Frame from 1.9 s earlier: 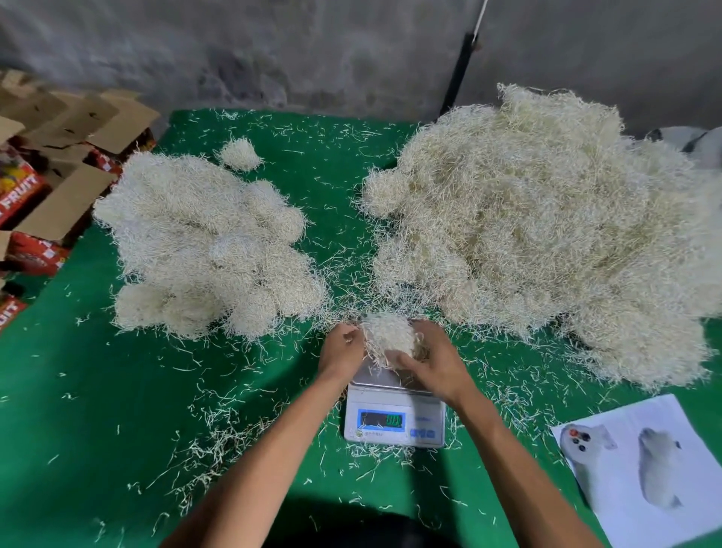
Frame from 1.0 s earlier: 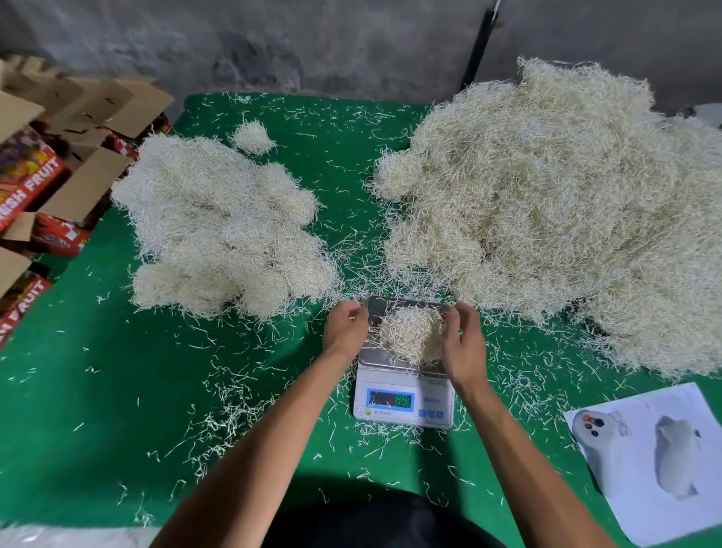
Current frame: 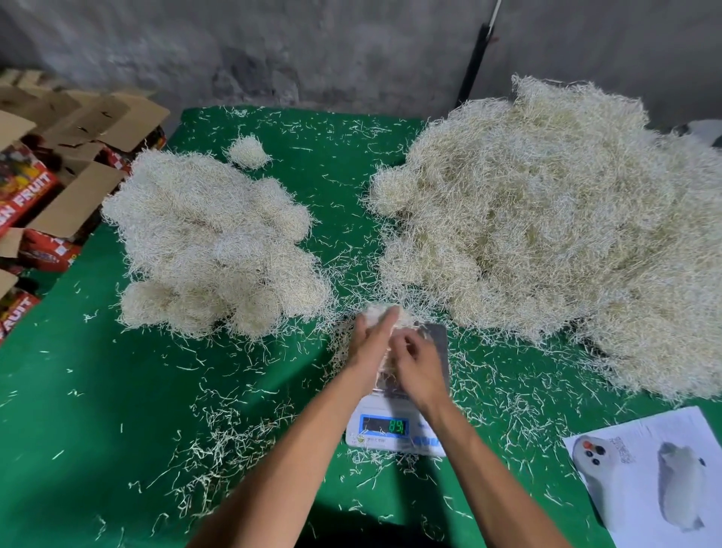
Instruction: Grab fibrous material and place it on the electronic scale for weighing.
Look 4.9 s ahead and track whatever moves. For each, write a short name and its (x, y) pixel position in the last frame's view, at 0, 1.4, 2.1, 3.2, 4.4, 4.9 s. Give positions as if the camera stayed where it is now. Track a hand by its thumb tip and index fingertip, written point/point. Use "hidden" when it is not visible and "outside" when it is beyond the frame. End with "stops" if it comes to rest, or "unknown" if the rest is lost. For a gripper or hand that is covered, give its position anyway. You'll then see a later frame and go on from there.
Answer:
clump of pale shredded fibers: (381, 333) (329, 288) (323, 284) (383, 321) (386, 353) (386, 353)
left hand: (399, 310)/(367, 309) (341, 264)/(339, 276) (352, 261)/(336, 267) (374, 303)/(385, 311) (349, 330)/(347, 329) (344, 324)/(347, 327)
right hand: (396, 337)/(386, 344) (343, 287)/(340, 289) (403, 250)/(404, 243) (392, 316)/(402, 305) (457, 339)/(462, 332) (454, 339)/(461, 330)

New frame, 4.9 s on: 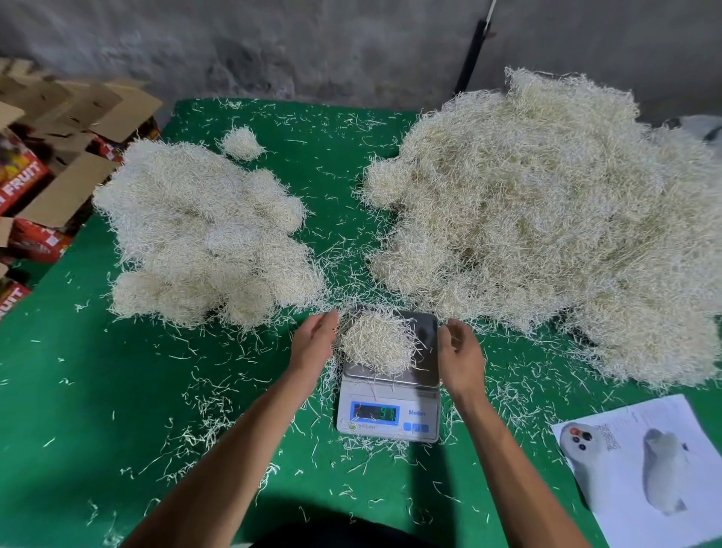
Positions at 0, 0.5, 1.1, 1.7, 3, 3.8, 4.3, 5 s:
left hand: (335, 312)/(339, 315) (355, 279)/(356, 297) (414, 288)/(381, 279) (408, 238)/(413, 244) (407, 222)/(405, 242) (392, 199)/(397, 217) (385, 232)/(381, 241) (425, 168)/(401, 187)
right hand: (444, 326)/(452, 318) (463, 306)/(456, 285) (444, 311)/(441, 288) (444, 273)/(460, 258) (506, 247)/(527, 246) (416, 293)/(426, 289) (414, 241)/(418, 255) (414, 221)/(415, 215)

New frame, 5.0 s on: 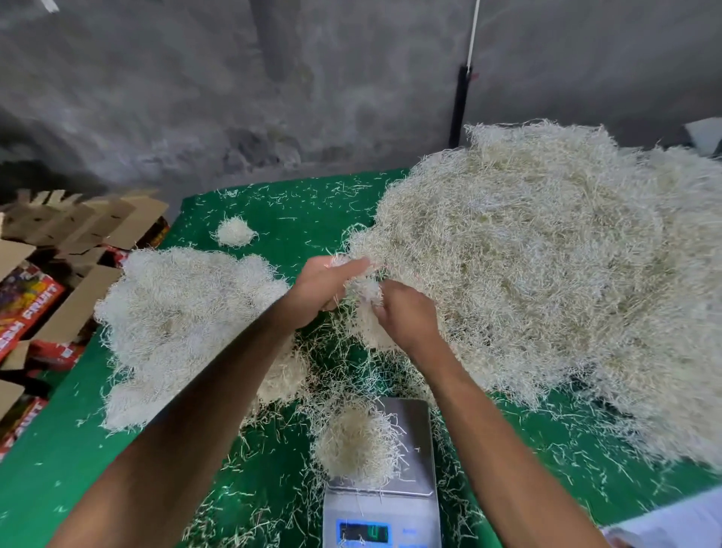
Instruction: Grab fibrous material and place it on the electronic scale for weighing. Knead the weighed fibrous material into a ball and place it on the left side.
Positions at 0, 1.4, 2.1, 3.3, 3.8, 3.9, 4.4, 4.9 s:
clump of pale shredded fibers: (357, 444) (357, 444) (357, 444) (273, 427) (203, 378) (181, 376) (158, 343) (204, 350)
left hand: (369, 259)/(355, 275) (336, 351)/(329, 333) (291, 402)/(298, 397) (280, 412)/(278, 400) (204, 364)/(239, 366) (183, 364)/(197, 361) (139, 405)/(189, 377) (229, 359)/(258, 352)
right hand: (381, 303)/(382, 296) (359, 329)/(372, 341) (425, 452)/(406, 423) (245, 425)/(255, 425) (166, 365)/(180, 335) (163, 381)/(166, 352) (121, 349)/(145, 310) (262, 322)/(279, 315)

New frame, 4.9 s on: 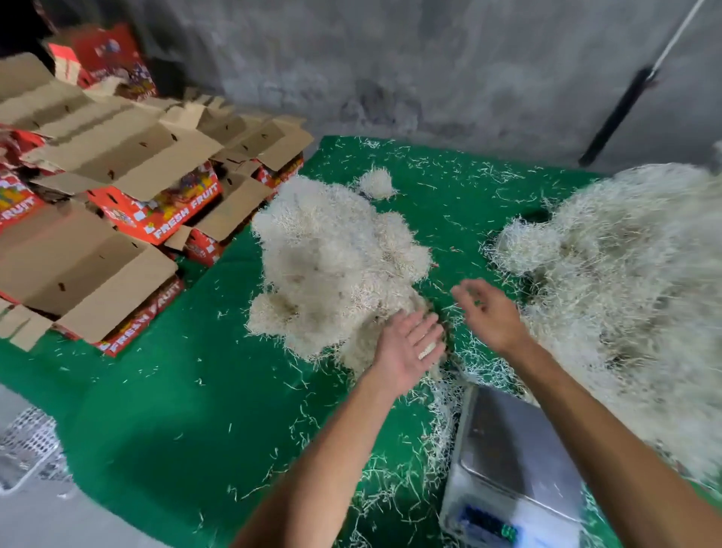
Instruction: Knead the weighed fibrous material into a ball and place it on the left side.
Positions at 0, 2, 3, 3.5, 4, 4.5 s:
clump of pale shredded fibers: hidden (420, 308) (499, 421) (533, 444) stops
left hand: (403, 311)/(426, 314) (405, 265)/(409, 278) (531, 395)/(472, 365) (532, 437)/(511, 389) (485, 409)/(484, 395) (467, 421)/(467, 411)
right hand: (454, 288)/(458, 285) (525, 326)/(510, 324) (610, 328)/(571, 342) (555, 447)/(559, 454) (599, 442)/(589, 444) (612, 458)/(622, 448)

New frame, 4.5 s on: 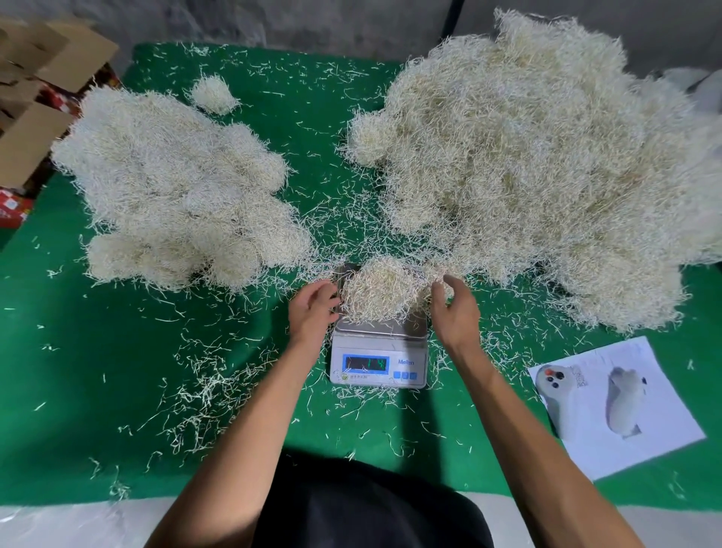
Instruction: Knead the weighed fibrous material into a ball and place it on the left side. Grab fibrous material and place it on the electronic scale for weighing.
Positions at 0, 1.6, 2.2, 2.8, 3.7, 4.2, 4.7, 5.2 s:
clump of pale shredded fibers: (381, 289) (225, 276) (173, 282) (182, 295) stops
clump of pale shredded fibers: hidden hidden hidden hidden (394, 223) (381, 207) (373, 218) (389, 256)
left hand: (330, 289)/(331, 282) (190, 253)/(241, 263) (111, 281)/(168, 273) (397, 222)/(407, 238) (405, 191)/(404, 206) (389, 188)/(387, 194) (379, 214)/(380, 213) (414, 211)/(417, 228)
right hand: (437, 281)/(447, 275) (196, 268)/(193, 267) (207, 262)/(205, 258) (440, 244)/(441, 238) (437, 233)/(441, 224) (417, 217)/(417, 202) (409, 219)/(401, 203) (440, 250)/(438, 233)

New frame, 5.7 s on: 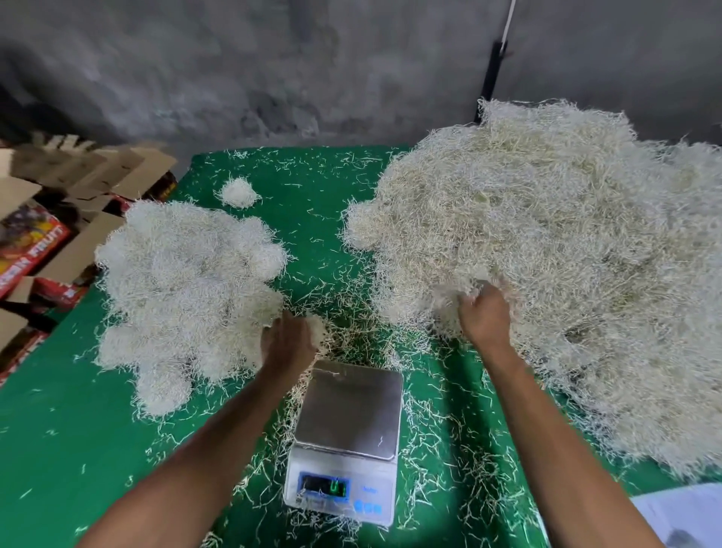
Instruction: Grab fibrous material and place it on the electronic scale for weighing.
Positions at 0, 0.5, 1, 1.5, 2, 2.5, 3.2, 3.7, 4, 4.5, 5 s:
clump of pale shredded fibers: (307, 337) (325, 310) (342, 374) (351, 399) (351, 399) (351, 399) (338, 394) (307, 356) (297, 346) (292, 355) (302, 362)
left hand: (309, 343)/(300, 329) (288, 268)/(313, 270) (313, 353)/(317, 348) (291, 381)/(297, 381) (272, 422)/(278, 416) (260, 425)/(266, 416) (331, 376)/(329, 375) (301, 343)/(291, 332) (281, 344)/(294, 341) (273, 362)/(290, 364) (287, 367)/(294, 354)
right hand: (460, 296)/(477, 286) (350, 321)/(349, 322) (325, 349)/(376, 332) (369, 379)/(388, 374) (381, 400)/(383, 390) (407, 413)/(413, 397) (344, 388)/(336, 413) (334, 323)/(339, 355) (392, 296)/(382, 306) (376, 303)/(374, 313) (354, 312)/(350, 328)

